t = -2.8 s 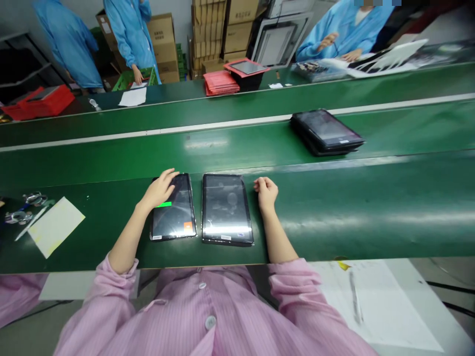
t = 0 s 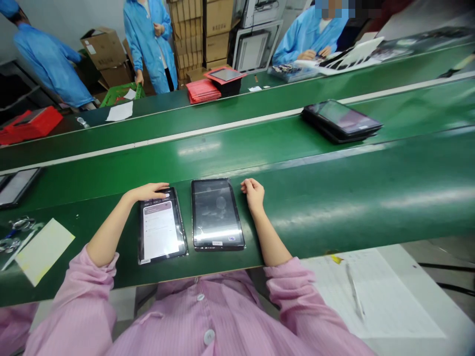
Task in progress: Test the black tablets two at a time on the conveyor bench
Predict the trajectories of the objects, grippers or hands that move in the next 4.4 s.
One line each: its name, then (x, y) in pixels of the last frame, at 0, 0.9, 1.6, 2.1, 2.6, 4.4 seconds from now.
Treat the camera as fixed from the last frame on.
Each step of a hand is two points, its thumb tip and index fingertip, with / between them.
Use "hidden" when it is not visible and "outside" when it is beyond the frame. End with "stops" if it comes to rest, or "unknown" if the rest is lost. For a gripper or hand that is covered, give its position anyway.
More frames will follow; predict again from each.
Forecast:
left hand: (167, 197)/(170, 185) (170, 201)/(170, 185) (167, 189)/(171, 175) (170, 221)/(176, 185) (170, 216)/(179, 203) (174, 217)/(182, 196)

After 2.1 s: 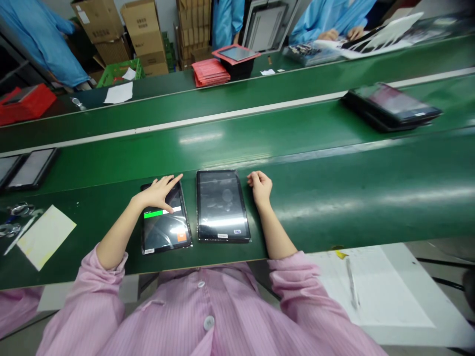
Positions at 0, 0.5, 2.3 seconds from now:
left hand: (174, 212)/(180, 175) (174, 206)/(183, 194) (179, 207)/(187, 186)

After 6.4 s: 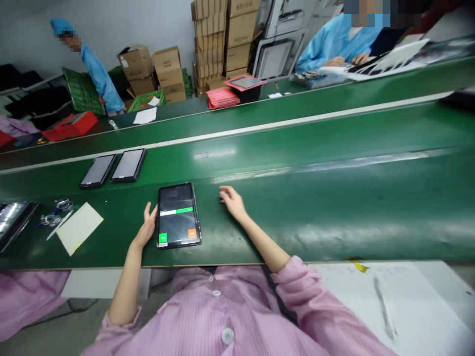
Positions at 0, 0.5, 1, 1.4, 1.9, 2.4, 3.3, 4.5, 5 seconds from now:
black tablet: (177, 215) (210, 195) (211, 192) (239, 146) stops
black tablet: (129, 164) (129, 164) (129, 164) (129, 164) (129, 164) (129, 164) (129, 164) (129, 164) (158, 161)
white pen: (384, 309) (384, 309) (384, 309) (384, 309) (384, 309) (391, 314) (396, 301) (381, 308) hidden
right hand: (222, 191)/(220, 187) (227, 173)/(223, 171) (227, 172)/(226, 172) (234, 170)/(235, 166) (305, 249)/(300, 238) (394, 305)/(389, 288) (344, 278)/(355, 288) (387, 291)/(389, 299) unknown

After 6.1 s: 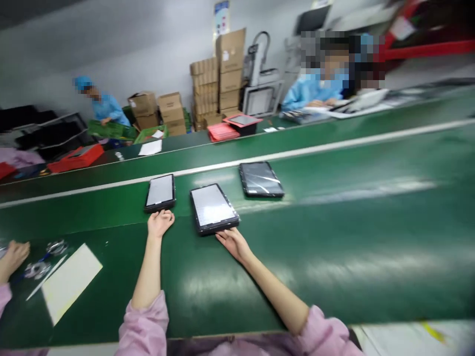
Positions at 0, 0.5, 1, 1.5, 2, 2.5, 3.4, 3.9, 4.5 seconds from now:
black tablet: (214, 208) (240, 259) stops
black tablet: (160, 192) (187, 258) stops
left hand: (160, 212)/(162, 211) (178, 314)/(182, 306) (157, 273)/(162, 261) (157, 254)/(150, 239) (164, 266)/(152, 241) (163, 259)/(152, 242) (188, 229)/(194, 217) (200, 238)/(206, 223) (191, 235)/(190, 228)
right hand: (224, 232)/(226, 227) (268, 329)/(261, 328) (227, 281)/(219, 266) (256, 279)/(245, 263) (237, 282)/(231, 265) (260, 270)/(255, 254) (245, 218)/(238, 213) (244, 224)/(239, 222) (250, 222)/(241, 225)

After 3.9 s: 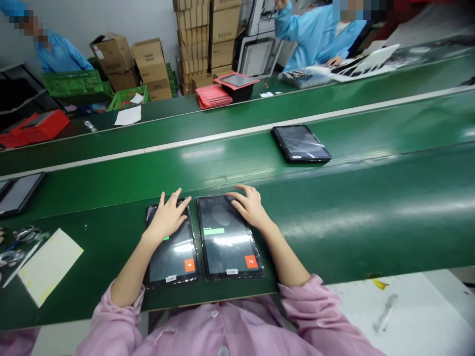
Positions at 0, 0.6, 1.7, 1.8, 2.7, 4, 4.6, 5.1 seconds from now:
left hand: (186, 217)/(192, 202) (176, 215)/(175, 207) (182, 187)/(184, 201) (182, 188)/(185, 201) (191, 205)/(194, 200) (173, 194)/(181, 191) (182, 231)/(187, 201) (186, 225)/(189, 218)
right hand: (232, 201)/(226, 198) (237, 198)/(229, 201) (246, 190)/(238, 191) (243, 190)/(238, 195) (248, 188)/(236, 192) (235, 199)/(235, 184) (235, 226)/(241, 198) (242, 217)/(242, 210)

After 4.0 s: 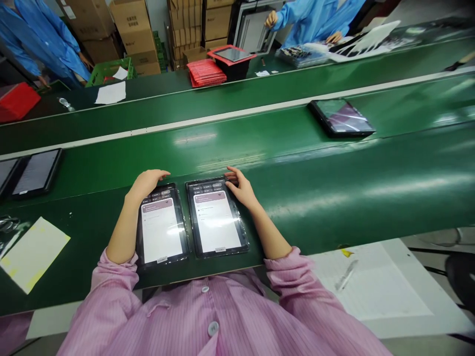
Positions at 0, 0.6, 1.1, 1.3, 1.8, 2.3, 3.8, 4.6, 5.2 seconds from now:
left hand: (163, 179)/(172, 176) (173, 215)/(178, 186) (177, 209)/(180, 202) (176, 208)/(180, 201) (177, 207)/(179, 196) (178, 207)/(179, 196) (123, 184)/(142, 177) (132, 186)/(153, 187) (134, 186)/(152, 190)
right hand: (226, 182)/(226, 167) (225, 208)/(232, 181) (232, 199)/(232, 192) stops

